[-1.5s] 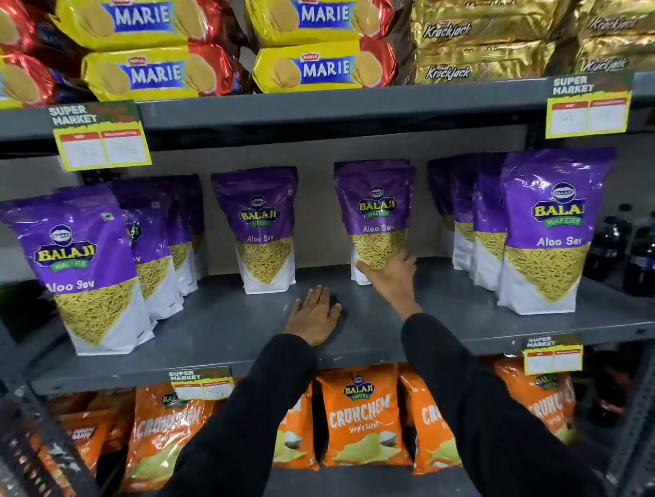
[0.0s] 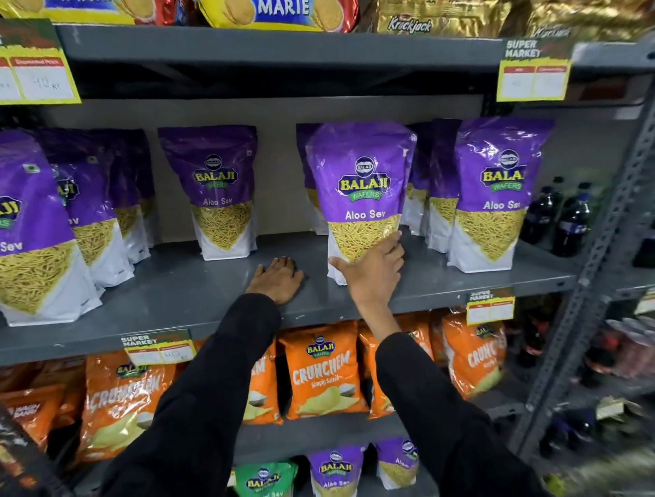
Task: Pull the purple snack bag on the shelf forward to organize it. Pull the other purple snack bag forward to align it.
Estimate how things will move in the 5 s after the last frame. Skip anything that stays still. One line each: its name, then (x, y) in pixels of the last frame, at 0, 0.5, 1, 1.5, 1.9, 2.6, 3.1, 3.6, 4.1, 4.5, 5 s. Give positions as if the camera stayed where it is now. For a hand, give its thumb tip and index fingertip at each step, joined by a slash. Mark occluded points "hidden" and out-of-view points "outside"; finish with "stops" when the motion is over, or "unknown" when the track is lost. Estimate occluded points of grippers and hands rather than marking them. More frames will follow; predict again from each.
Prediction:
purple Balaji Aloo Sev bag: (216, 193) (216, 193) (216, 193) (216, 193) (209, 192) (220, 192) (202, 216) (190, 224) (193, 222) (197, 217) (198, 216)
left hand: (299, 272)/(290, 267) (301, 274)/(291, 272) (301, 273)/(293, 271) (216, 288)/(213, 276) (161, 286)/(162, 291) (162, 287)/(167, 274) (164, 289)/(167, 279) (165, 290)/(169, 277) (163, 296)/(174, 287) (164, 293)/(168, 278) (163, 293)/(165, 280)
right hand: (329, 257)/(401, 236) (329, 258)/(401, 238) (328, 258)/(399, 239) (253, 256)/(300, 232) (181, 243)/(243, 230) (191, 240)/(255, 225) (163, 282)/(245, 251) (146, 301)/(242, 260) (158, 301)/(238, 256) (158, 290)/(240, 254) (169, 271)/(234, 248)

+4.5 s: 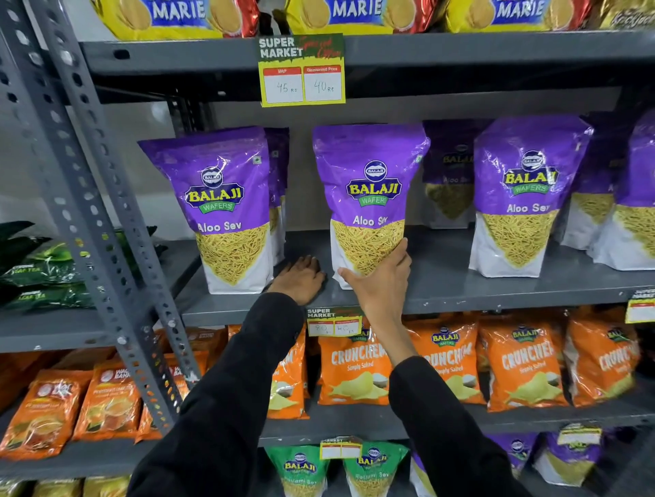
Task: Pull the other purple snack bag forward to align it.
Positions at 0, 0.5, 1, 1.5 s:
right hand: (337, 269)/(405, 240) (352, 252)/(397, 235) stops

